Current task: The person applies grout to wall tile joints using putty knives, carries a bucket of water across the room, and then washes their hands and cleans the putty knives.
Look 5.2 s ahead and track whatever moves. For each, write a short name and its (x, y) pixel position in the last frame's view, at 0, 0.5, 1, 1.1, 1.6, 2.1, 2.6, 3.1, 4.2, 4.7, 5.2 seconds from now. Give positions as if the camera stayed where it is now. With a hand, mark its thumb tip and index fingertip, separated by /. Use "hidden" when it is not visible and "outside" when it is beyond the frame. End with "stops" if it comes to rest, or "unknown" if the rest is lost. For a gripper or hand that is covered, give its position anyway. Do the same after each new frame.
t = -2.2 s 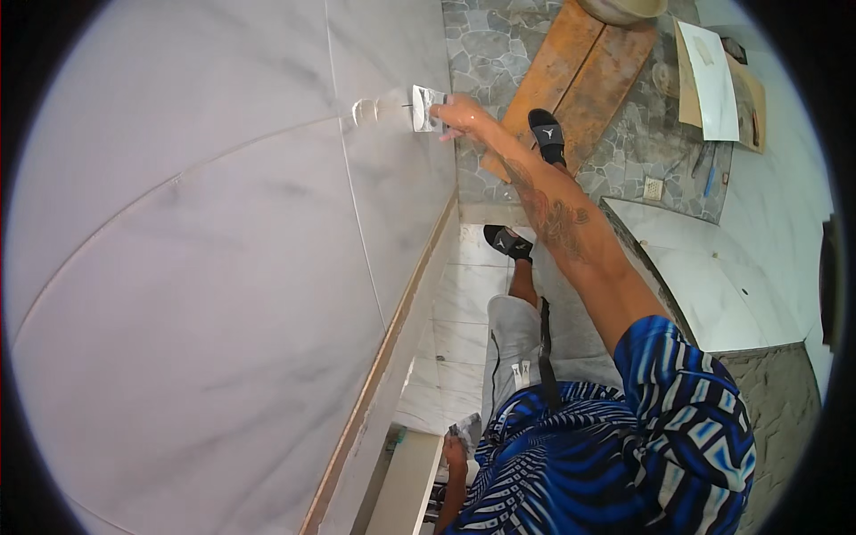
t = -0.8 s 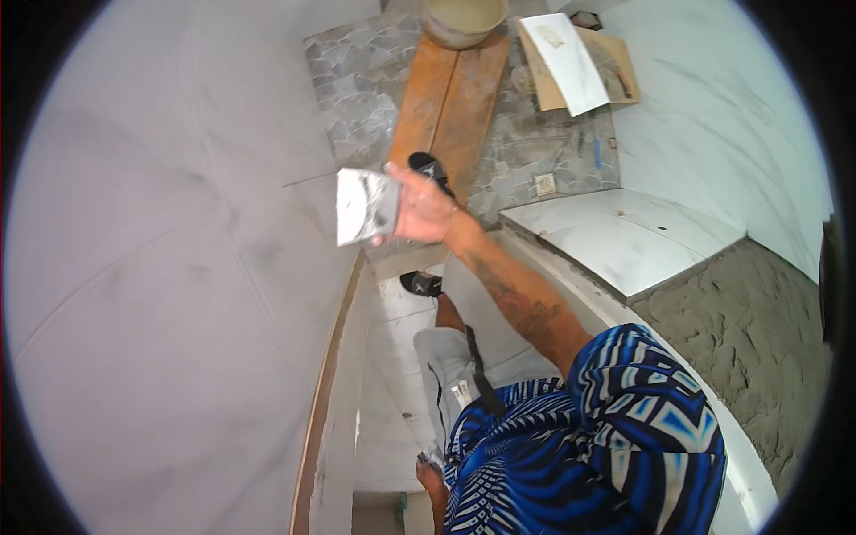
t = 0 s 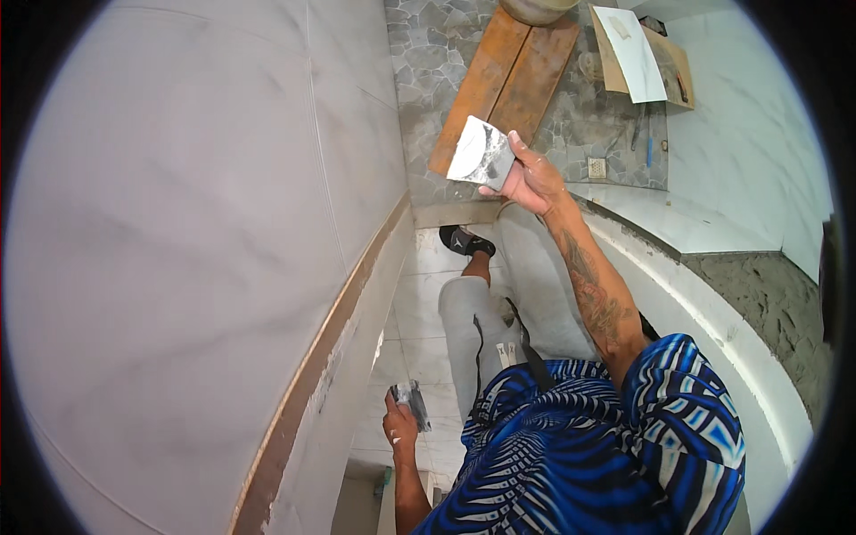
pink and black rubber grout spreader: (481, 154) (474, 122) (557, 36) (555, 42) (474, 54) (431, 98) (426, 111) (371, 108) (345, 194) (347, 225) (347, 256)
metal putty knife blade: (412, 405) (435, 385) (486, 227) (485, 217) (479, 138) (465, 77) (458, 86) (434, 125) (433, 157) (431, 152) (429, 147)
left hand: (402, 404)/(390, 389) (427, 387)/(410, 370) (462, 224)/(444, 210) (460, 215)/(442, 203) (453, 121)/(443, 110) (451, 87)/(446, 78) (438, 98)/(434, 87) (418, 123)/(415, 112) (407, 146)/(402, 135) (406, 158)/(401, 148) (407, 174)/(401, 164)
right hand: (515, 132)/(482, 135) (515, 100)/(461, 104) (594, 28)/(546, 15) (589, 32)/(542, 21) (502, 37)/(468, 41) (456, 80)/(443, 90) (453, 106)/(419, 108) (387, 124)/(374, 105) (364, 200)/(345, 194) (369, 234)/(348, 231) (370, 261)/(352, 262)

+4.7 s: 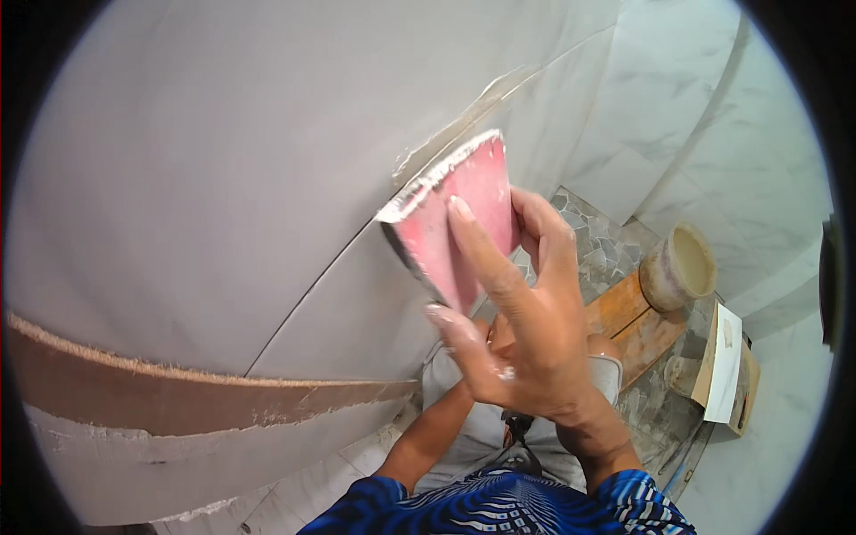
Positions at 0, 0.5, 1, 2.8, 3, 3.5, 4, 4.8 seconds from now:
pink and black rubber grout spreader: (451, 218) (364, 285) (345, 362) (318, 358) (325, 387) (401, 326) (330, 387) (481, 263)
metal putty knife blade: (545, 341) (550, 332) (544, 331) hidden hidden hidden (547, 337) (557, 328)
left hand: (511, 324)/(514, 309) (495, 343)/(497, 327) (486, 346)/(488, 330) (503, 335)/(506, 325) (500, 334)/(502, 322) (513, 332)/(515, 318) (512, 346)/(514, 333) (522, 327)/(523, 314)
right hand: (452, 312)/(450, 221) (382, 372)/(365, 298) (374, 424)/(338, 374) (363, 387)/(305, 383) (370, 395)/(309, 401) (423, 347)/(379, 320) (374, 408)/(343, 360) (521, 317)/(508, 266)

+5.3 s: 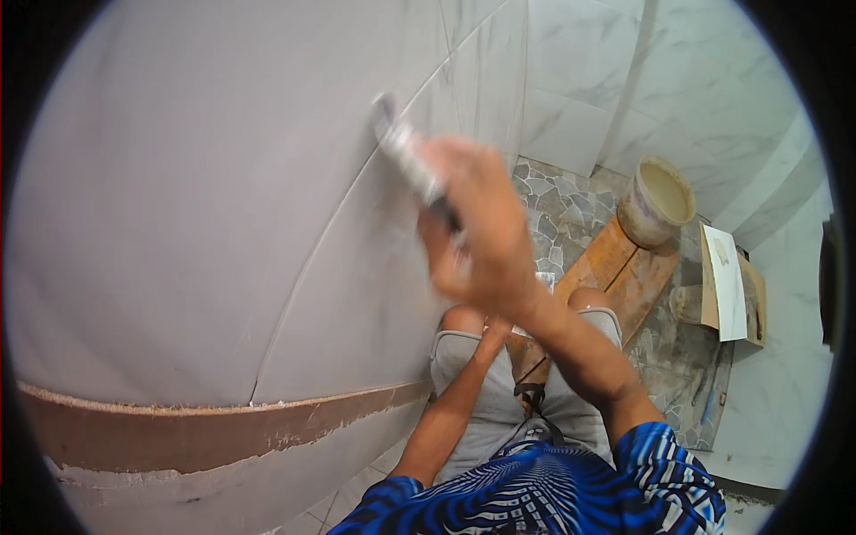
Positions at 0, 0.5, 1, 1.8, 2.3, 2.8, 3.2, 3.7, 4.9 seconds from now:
pink and black rubber grout spreader: (415, 160) (540, 231) (524, 195) (503, 204) (495, 216) (509, 221) (505, 221) (507, 233) (602, 241)
metal putty knife blade: (544, 282) (537, 309) (558, 273) (560, 276) (565, 287) (563, 287) (561, 291) (568, 293) (551, 272)
left hand: (512, 291)/(512, 278) (522, 280)/(520, 268) (534, 262)/(532, 251) (549, 265)/(550, 256) (553, 272)/(555, 263) (553, 277)/(552, 264) (550, 278)/(551, 268) (554, 277)/(555, 269) (535, 262)/(543, 259)
right hand: (441, 204)/(432, 147) (545, 255)/(536, 223) (522, 211)/(524, 200) (504, 209)/(507, 218) (499, 236)/(505, 215) (512, 230)/(511, 228) (500, 246)/(501, 228) (506, 237)/(504, 239) (600, 256)/(603, 240)

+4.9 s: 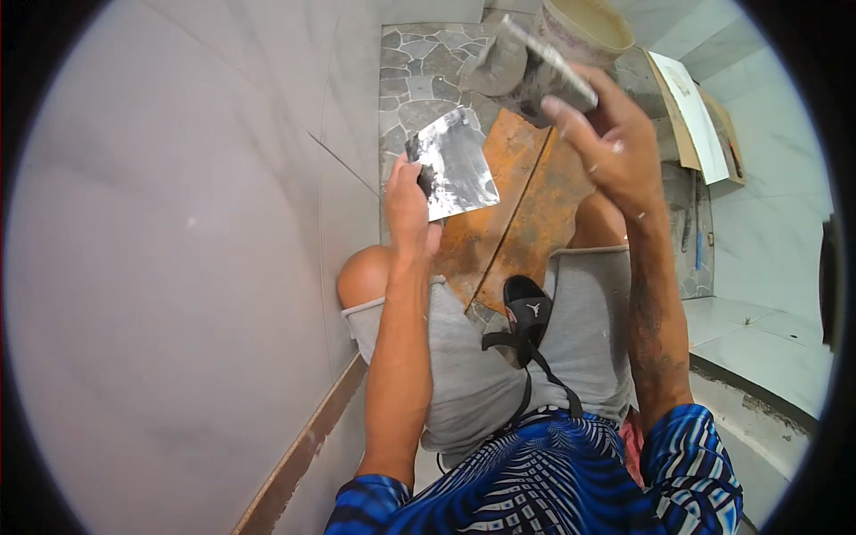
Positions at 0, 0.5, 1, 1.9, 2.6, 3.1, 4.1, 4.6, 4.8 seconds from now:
pink and black rubber grout spreader: (546, 74) (641, 39) (718, 98) (691, 78) (656, 67) (683, 71) (688, 88) (647, 55) (626, 59)
metal putty knife blade: (452, 165) (496, 153) (564, 107) (615, 95) (631, 59) (624, 45) (608, 82) (610, 71) (598, 51)
left hand: (414, 159)/(428, 147) (468, 143)/(472, 125) (557, 93)/(536, 80) (609, 80)/(602, 77) (629, 52)/(630, 50) (616, 32)/(608, 25) (599, 69)/(590, 63) (600, 64)/(603, 61) (596, 54)/(599, 50)
right hand: (553, 108)/(545, 72) (666, 70)/(653, 36) (720, 107)/(724, 102) (692, 84)/(690, 75) (669, 89)/(663, 66) (692, 87)/(686, 69) (691, 85)/(688, 79) (655, 74)/(649, 54) (639, 79)/(632, 56)

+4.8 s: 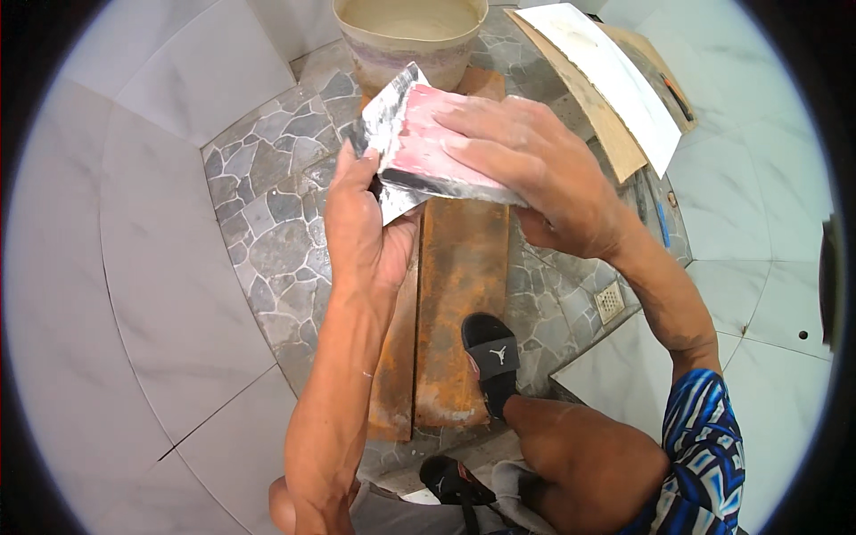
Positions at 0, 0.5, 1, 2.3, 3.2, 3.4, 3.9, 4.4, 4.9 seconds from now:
pink and black rubber grout spreader: (448, 144) (466, 118) (472, 104) outside outside outside hidden outside outside
metal putty knife blade: (383, 134) (360, 155) (336, 189) outside outside outside outside outside outside
left hand: (378, 149)/(385, 126) (310, 165)/(311, 132) (294, 193)/(289, 167) outside outside outside/(198, 532) outside/(199, 529) outside/(196, 519) outside/(190, 526)
right hand: (509, 176)/(459, 145) (504, 142)/(462, 104) (505, 125)/(487, 97) outside outside outside unknown

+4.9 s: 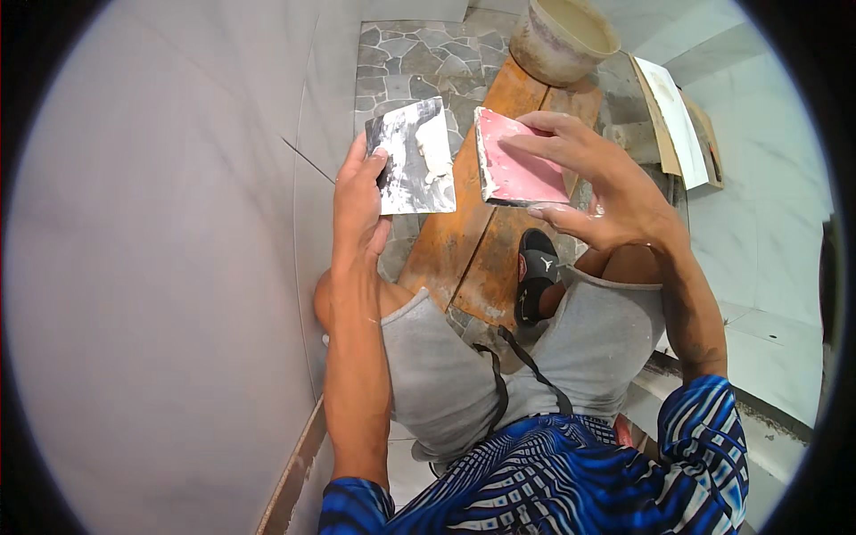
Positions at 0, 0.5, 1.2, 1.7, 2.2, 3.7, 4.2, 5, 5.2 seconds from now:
pink and black rubber grout spreader: (519, 159) (490, 157) (469, 98) (317, 140) (327, 154) (364, 134) (345, 164) (346, 175) (339, 173)
metal putty knife blade: (412, 156) (420, 169) (373, 242) (620, 227) (610, 209) (579, 204) (590, 208) (555, 236) (525, 261)
left hand: (383, 151)/(391, 126) (396, 159)/(396, 131) (336, 233)/(332, 185) (568, 205)/(556, 140) (573, 192)/(559, 150) (539, 188)/(519, 138) (550, 198)/(531, 146) (514, 233)/(497, 176) (477, 265)/(453, 202)
right hand: (549, 209)/(516, 139) (517, 191)/(486, 147) (503, 81)/(466, 102) (313, 164)/(328, 152) (335, 159)/(340, 170) (367, 132)/(358, 143) (341, 170)/(349, 169) (345, 164)/(350, 182) (331, 162)/(341, 178)

